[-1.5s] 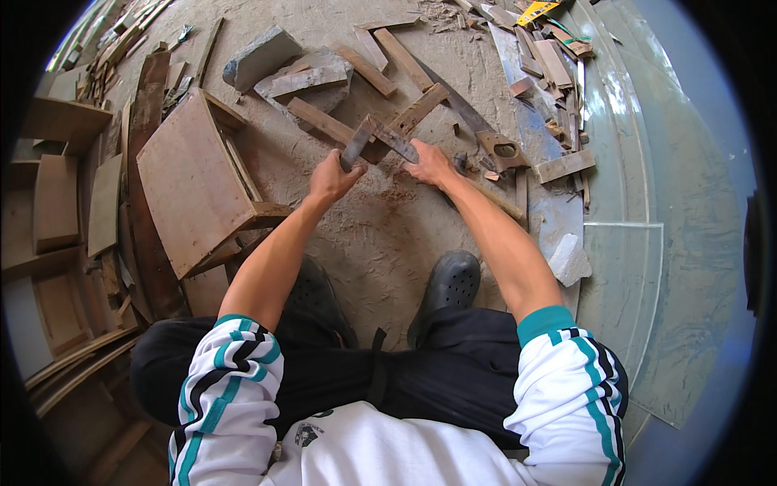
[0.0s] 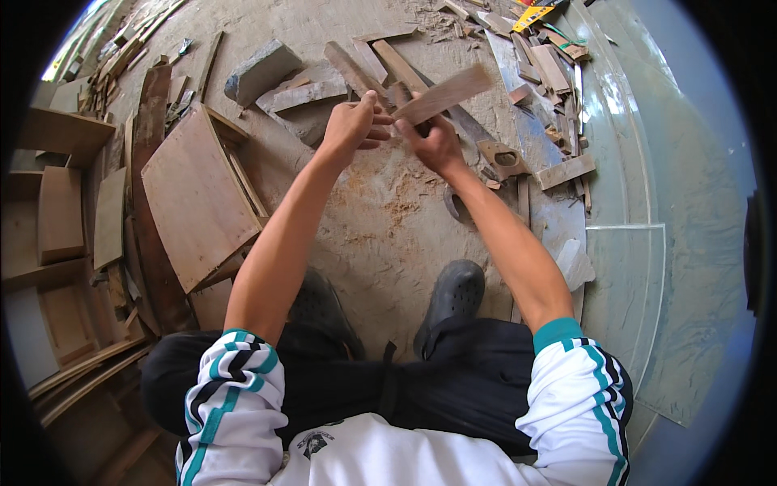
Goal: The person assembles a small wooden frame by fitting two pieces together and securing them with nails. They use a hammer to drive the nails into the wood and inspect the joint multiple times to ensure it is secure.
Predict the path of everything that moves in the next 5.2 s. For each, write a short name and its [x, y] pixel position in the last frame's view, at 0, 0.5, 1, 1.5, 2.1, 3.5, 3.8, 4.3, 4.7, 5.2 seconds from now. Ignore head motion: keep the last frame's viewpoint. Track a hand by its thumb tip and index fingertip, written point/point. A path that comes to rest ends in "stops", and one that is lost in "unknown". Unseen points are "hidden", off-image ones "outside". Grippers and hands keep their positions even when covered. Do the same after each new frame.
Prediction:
wooden frame of crossed slats: [403, 107] [398, 114] [390, 112] [390, 112] [425, 98] [480, 71] [484, 78] [464, 65] [431, 72] [433, 79]
left hand: [378, 93]/[382, 115] [378, 120]/[367, 127] [365, 121]/[364, 124] [359, 119]/[365, 129] [359, 68]/[386, 83] [438, 0]/[479, 48] outside/[472, 56] outside/[478, 28] [346, 12]/[438, 32] [365, 14]/[451, 44]
right hand: [401, 127]/[411, 105] [421, 115]/[411, 110] [405, 114]/[407, 112] [405, 110]/[411, 125] [435, 79]/[446, 118] [495, 111]/[503, 90] [512, 108]/[512, 90] [485, 112]/[502, 88] [478, 100]/[487, 73] [466, 101]/[467, 85]

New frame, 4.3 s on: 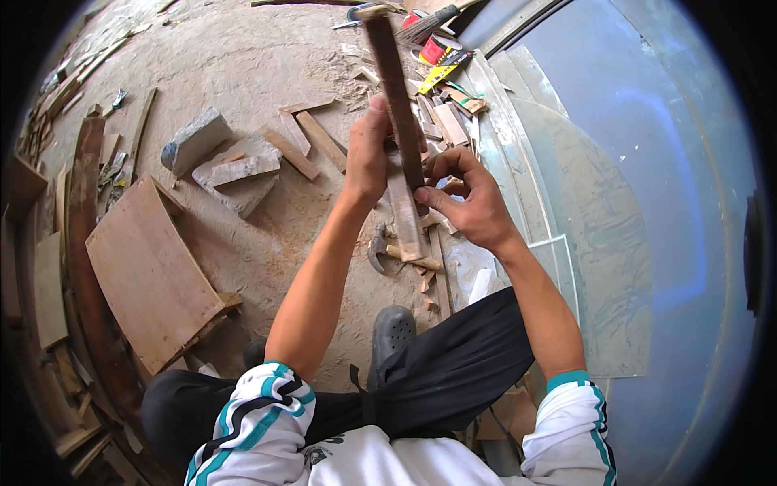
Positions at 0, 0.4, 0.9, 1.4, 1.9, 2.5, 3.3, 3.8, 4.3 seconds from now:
wooden frame of crossed slats: [403, 158] [380, 166] [384, 175] [392, 172] [381, 176] [387, 175] [385, 181] [386, 187] [391, 181]
left hand: [366, 99]/[413, 124] [317, 110]/[386, 131] [331, 114]/[395, 142] [339, 109]/[399, 135] [323, 112]/[381, 131] [341, 111]/[395, 134] [330, 113]/[390, 132] [342, 120]/[380, 135] [344, 114]/[399, 140]
right hand: [418, 194]/[430, 173] [417, 189]/[422, 167] [410, 192]/[411, 180] [417, 184]/[421, 178] [418, 180]/[414, 172] [411, 186]/[413, 175] [429, 172]/[422, 168] [428, 185]/[423, 172] [419, 192]/[413, 172]

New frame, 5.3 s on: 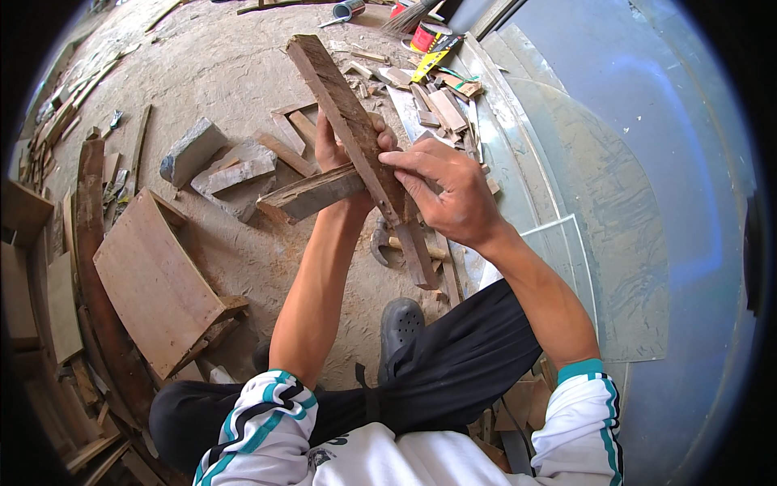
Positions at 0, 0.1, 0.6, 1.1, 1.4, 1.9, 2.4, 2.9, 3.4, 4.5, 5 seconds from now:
wooden frame of crossed slats: [369, 170] [367, 170] [362, 189] [346, 189] [356, 189] [369, 171] [357, 162] [280, 215] [293, 242] [310, 236] [296, 246]
left hand: [317, 108]/[376, 125] [314, 110]/[373, 126] [308, 129]/[349, 137] [313, 149]/[323, 146] [302, 135]/[345, 141] [312, 114]/[365, 125] [304, 113]/[342, 123] [244, 176]/[268, 180] [249, 219]/[276, 223] [193, 377]/[194, 378] [171, 362]/[171, 359]
right hand: [401, 174]/[392, 160] [401, 176]/[388, 162] [404, 191]/[392, 183] [418, 167]/[415, 154] [391, 199]/[385, 178] [405, 181]/[393, 155] [411, 158]/[402, 144] [399, 178]/[399, 175] [291, 215]/[290, 232] [320, 217]/[318, 209] [285, 232]/[282, 221]

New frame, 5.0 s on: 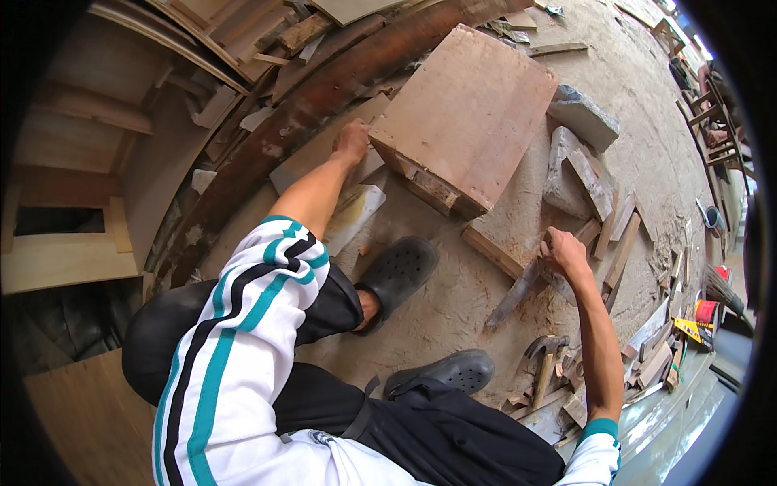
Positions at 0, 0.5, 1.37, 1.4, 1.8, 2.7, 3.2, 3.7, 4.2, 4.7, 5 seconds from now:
wooden frame of crossed slats: [537, 261] [541, 269] [546, 279] [546, 279] [546, 279] [546, 279] [546, 279] [546, 277] [584, 311] stops
small metal nail: hidden hidden hidden hidden [529, 336] [540, 320] [547, 330] [564, 325] [584, 318] stops
left hand: [372, 133]/[374, 132] [366, 139]/[364, 125] [488, 303]/[488, 296] [495, 311]/[495, 303] [529, 337]/[529, 331] [540, 316]/[535, 314] [547, 317]/[555, 303] [542, 279]/[539, 263] [570, 317]/[575, 304] [574, 321]/[582, 306] [574, 322]/[582, 306]
right hand: [545, 246]/[555, 240] [532, 239]/[538, 238] [511, 315]/[511, 313] [510, 319]/[510, 317] [530, 342]/[526, 334] [549, 317]/[542, 320] [548, 340]/[545, 338] [569, 325]/[567, 322] [580, 329]/[583, 324] stops

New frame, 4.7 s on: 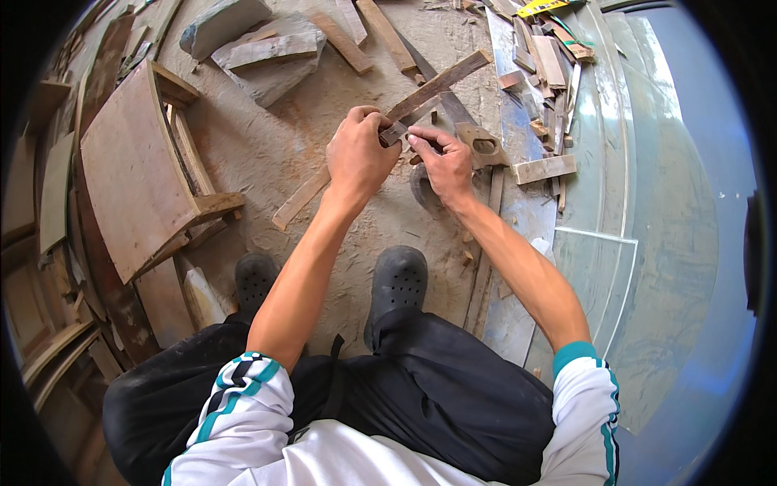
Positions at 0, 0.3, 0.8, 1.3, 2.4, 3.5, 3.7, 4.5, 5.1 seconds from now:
wooden frame of crossed slats: [391, 128] [390, 128] [386, 130] [384, 131] [329, 125] [337, 124] [339, 127] [363, 156] [346, 154]
small metal nail: [403, 129] [402, 128] [393, 135] [393, 140] hidden hidden [387, 171] hidden hidden
left hand: [395, 141]/[384, 123] [396, 141]/[384, 123] [395, 144]/[376, 117] [394, 152]/[376, 112] [323, 114]/[332, 127] [329, 114]/[350, 127] [337, 121]/[339, 133] [355, 159]/[345, 149] [318, 155]/[310, 159]
right hand: [410, 139]/[408, 131] [407, 135]/[406, 131] [400, 139]/[402, 132] [403, 146]/[404, 137] [412, 113]/[418, 114] [394, 143]/[401, 139] [395, 155]/[402, 151] [407, 170]/[410, 172] [395, 175]/[401, 174]

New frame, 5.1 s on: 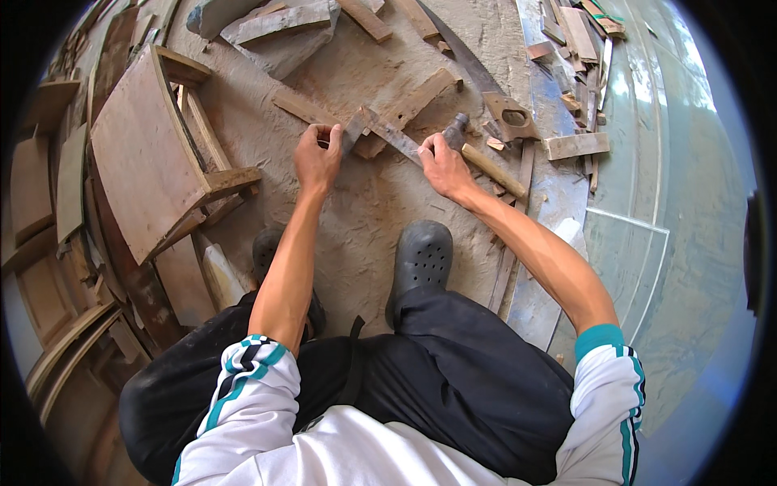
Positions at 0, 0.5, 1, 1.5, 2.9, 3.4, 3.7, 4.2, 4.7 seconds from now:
claw hammer with wooden handle: [481, 158] [481, 158] [481, 158] [481, 158] [481, 158] [471, 153] [472, 151] [479, 139] [444, 115]
left hand: [339, 125]/[331, 130] [344, 142]/[340, 137] [349, 143]/[344, 138] [350, 143]/[342, 139] [350, 130]/[347, 124] stops
right hand: [421, 146]/[428, 145] [400, 128]/[404, 124] [360, 128]/[362, 124] [364, 133]/[365, 129] [421, 110]/[419, 98] [484, 163]/[493, 149] [479, 168]/[484, 152] [483, 154]/[489, 137] [437, 131]/[445, 129]

